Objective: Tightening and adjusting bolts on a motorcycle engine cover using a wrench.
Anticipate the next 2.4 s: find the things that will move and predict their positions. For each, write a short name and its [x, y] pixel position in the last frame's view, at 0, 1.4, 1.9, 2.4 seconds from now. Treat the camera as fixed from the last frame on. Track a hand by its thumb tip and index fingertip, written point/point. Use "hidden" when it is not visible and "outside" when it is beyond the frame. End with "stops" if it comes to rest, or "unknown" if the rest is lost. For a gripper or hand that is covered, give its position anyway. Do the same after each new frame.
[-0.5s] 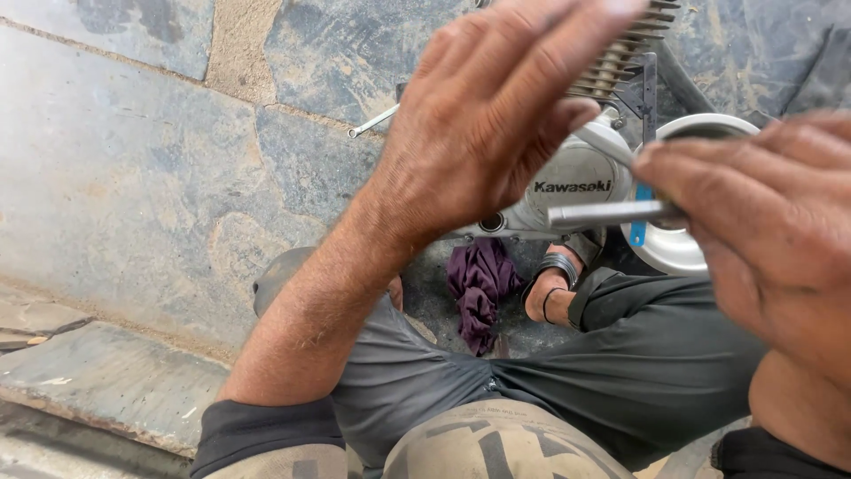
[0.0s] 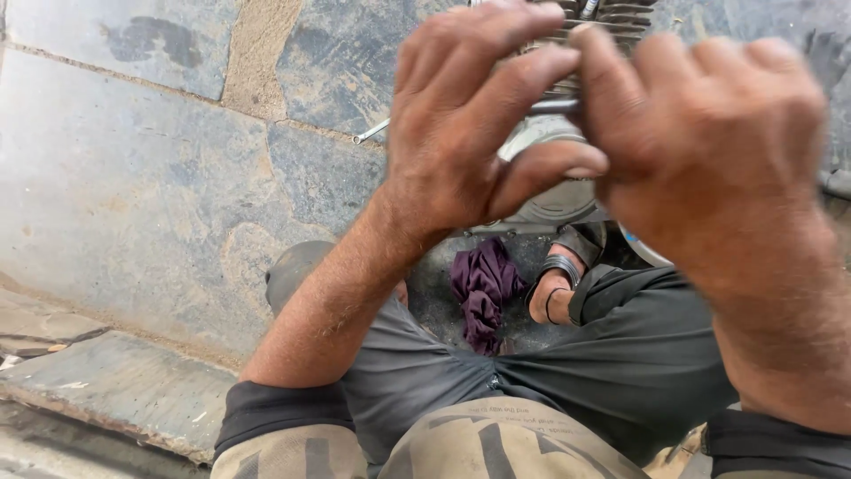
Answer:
metal T-handle socket wrench: [561, 106] [609, 65] [675, 78] [736, 89]
left hand: [605, 175]/[583, 42] [650, 78]/[623, 13] unknown
right hand: [578, 94]/[599, 35] [542, 153]/[539, 128] unknown

